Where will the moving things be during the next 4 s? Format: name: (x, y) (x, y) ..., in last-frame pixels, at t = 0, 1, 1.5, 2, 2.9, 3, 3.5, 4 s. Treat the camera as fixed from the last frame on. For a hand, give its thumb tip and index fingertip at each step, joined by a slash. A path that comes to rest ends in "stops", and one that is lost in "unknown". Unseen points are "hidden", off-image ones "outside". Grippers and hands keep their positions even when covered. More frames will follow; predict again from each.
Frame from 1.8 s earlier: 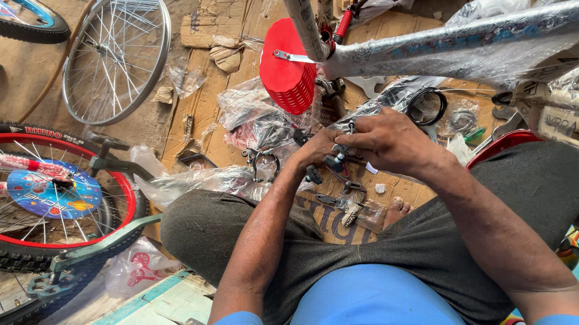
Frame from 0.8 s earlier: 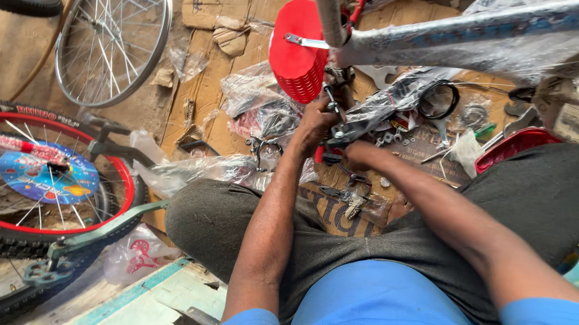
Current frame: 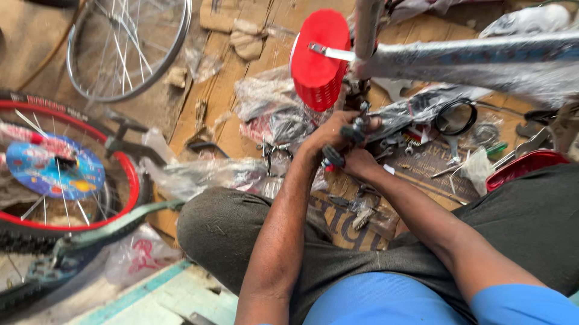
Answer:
black caliper brake: (348, 138) (356, 136) (369, 160) (378, 167) (377, 173) (379, 168) (369, 148) (359, 153)
red T-handle socket wrench: hidden (449, 177) (454, 158) (472, 156) (451, 166) (449, 162) (449, 141) (434, 201)
left hand: (370, 136)/(367, 129) (366, 130)/(368, 121) (392, 156)/(393, 148) (398, 169)/(396, 165) (409, 174)/(399, 161) (409, 169)/(400, 152) (380, 144)/(376, 135) (377, 144)/(377, 141)
right hand: (339, 163)/(342, 158) (444, 198)/(422, 176) (469, 172)/(464, 158) (473, 158)/(482, 147) (434, 170)/(463, 171) (433, 167)/(465, 170) (446, 154)/(439, 154) (372, 143)/(370, 144)

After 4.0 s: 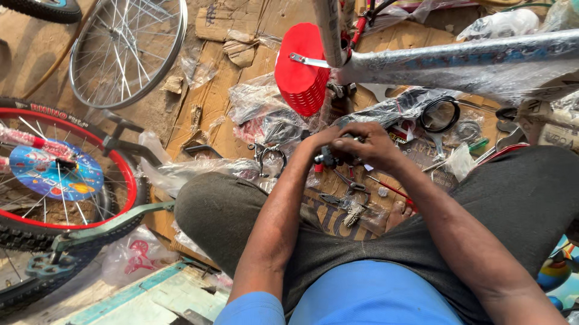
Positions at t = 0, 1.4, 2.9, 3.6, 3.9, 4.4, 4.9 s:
black caliper brake: (333, 152) (335, 103) (338, 107) (340, 110) (338, 111) (344, 129) (350, 131)
small steel spanner: hidden (380, 121) (360, 147) (356, 141) (350, 144) (360, 144) (367, 131)
left hand: (352, 143)/(353, 140) (352, 118)/(332, 90) (364, 104)/(339, 77) (366, 106)/(339, 84) (365, 109)/(337, 83) (358, 106)/(355, 103) (372, 107)/(359, 98)
right hand: (339, 140)/(339, 141) (384, 109)/(379, 109) (362, 135)/(356, 148) (357, 139)/(356, 148) (352, 147)/(352, 151) (356, 156)/(350, 141) (361, 135)/(360, 139)

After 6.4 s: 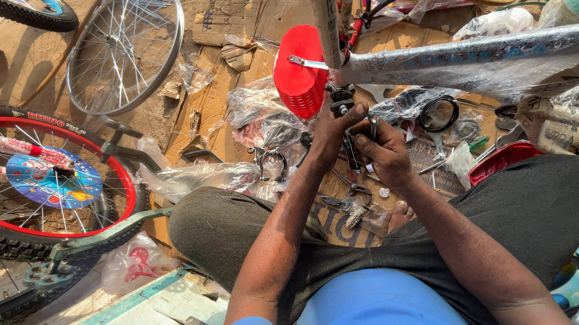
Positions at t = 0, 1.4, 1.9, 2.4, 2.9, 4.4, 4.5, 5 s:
black caliper brake: (347, 135) (348, 137) (354, 137) (350, 134) (353, 128) (328, 98) (334, 100) (414, 144)
small steel spanner: (373, 128) (365, 135) (364, 143) (364, 151) (366, 160) (357, 143) (363, 139) (329, 188)
left hand: (363, 107)/(352, 99) (365, 114)/(353, 100) (376, 121)/(358, 101) (371, 115)/(348, 97) (386, 134)/(332, 77) (358, 98)/(326, 90) (367, 107)/(332, 91) (440, 162)/(403, 129)
right hand: (361, 137)/(353, 134) (367, 138)/(358, 132) (368, 136)/(359, 131) (363, 157)/(355, 147) (365, 168)/(369, 161) (371, 132)/(358, 151) (374, 136)/(362, 152) (341, 186)/(343, 188)

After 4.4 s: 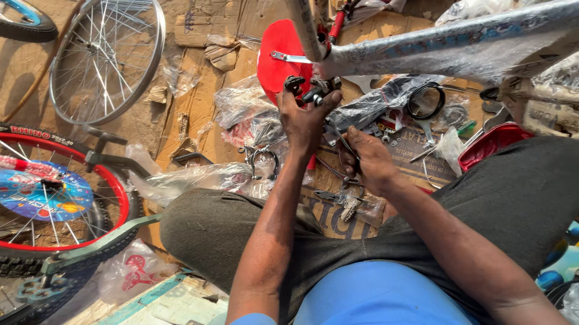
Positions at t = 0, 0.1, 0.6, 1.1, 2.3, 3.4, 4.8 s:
black caliper brake: (312, 97) (319, 99) (401, 138) (418, 145) stops
black caliper brake: (261, 161) (261, 161) (261, 161) (247, 168) (358, 140) (325, 135) (298, 171)
small steel spanner: (342, 140) (350, 136) (321, 186) (311, 185) (354, 94) (346, 149) (349, 154)
left hand: (337, 96)/(307, 90) (348, 104)/(314, 90) (424, 154)/(389, 123) (262, 140)/(253, 142) (317, 147)/(317, 122) (328, 109)/(301, 86) (341, 117)/(326, 114)
right hand: (355, 128)/(344, 148) (360, 133)/(349, 148) (333, 184)/(335, 186) (322, 183)/(320, 181) (346, 106)/(340, 110) (352, 162)/(340, 131) (353, 152)/(347, 147)

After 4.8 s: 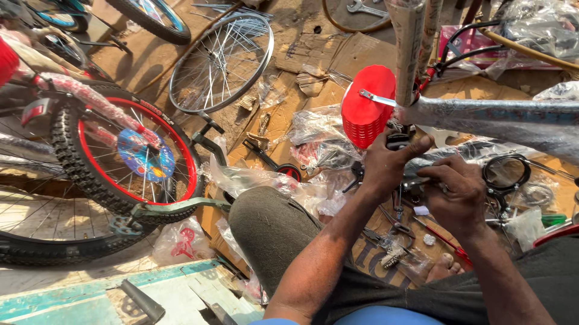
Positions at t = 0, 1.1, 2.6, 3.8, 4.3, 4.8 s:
black caliper brake: (401, 162) (419, 146) (413, 152) (414, 157) (410, 155) (403, 145)
small steel spanner: (421, 182) (420, 170) (418, 167) (410, 176) (408, 178) (403, 192)
left hand: (427, 145)/(408, 141) (419, 134)/(398, 111) (424, 142)/(392, 108) (423, 146)/(401, 113) (420, 143)/(396, 111) (428, 154)/(378, 107)
right hand: (425, 182)/(421, 175) (415, 180)/(407, 174) (411, 180)/(405, 173) (420, 184)/(410, 174) (413, 184)/(406, 178) (401, 199)/(405, 185)

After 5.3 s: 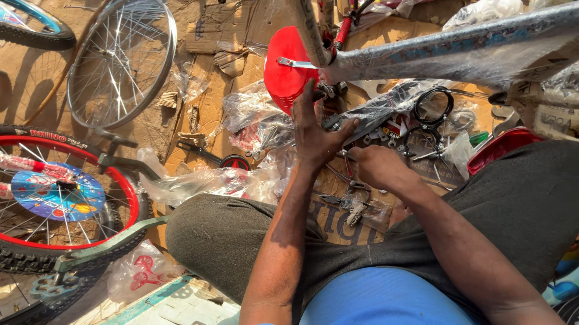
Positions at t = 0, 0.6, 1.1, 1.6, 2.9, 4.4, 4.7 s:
black caliper brake: (335, 131) (346, 152) (352, 158) (352, 158) (352, 158) hidden hidden
black and silver mudguards: (382, 107) (407, 109) (372, 105) (326, 75) (219, 124) (270, 137) (273, 149)
long clear plastic sleeve: (387, 103) (413, 105) (378, 102) (329, 85) (223, 126) (397, 129) (449, 137)
left hand: (357, 122)/(311, 80) (345, 147)/(322, 128) (313, 130)/(301, 124) (346, 122)/(313, 96) (155, 107)/(165, 97) (196, 131)/(210, 117) (165, 130)/(195, 103)
right hand: (367, 167)/(355, 157) (394, 130)/(394, 117) (347, 127)/(344, 123) (338, 100)/(333, 85) (400, 163)/(398, 161) (351, 146)/(342, 132) (357, 123)/(348, 104)

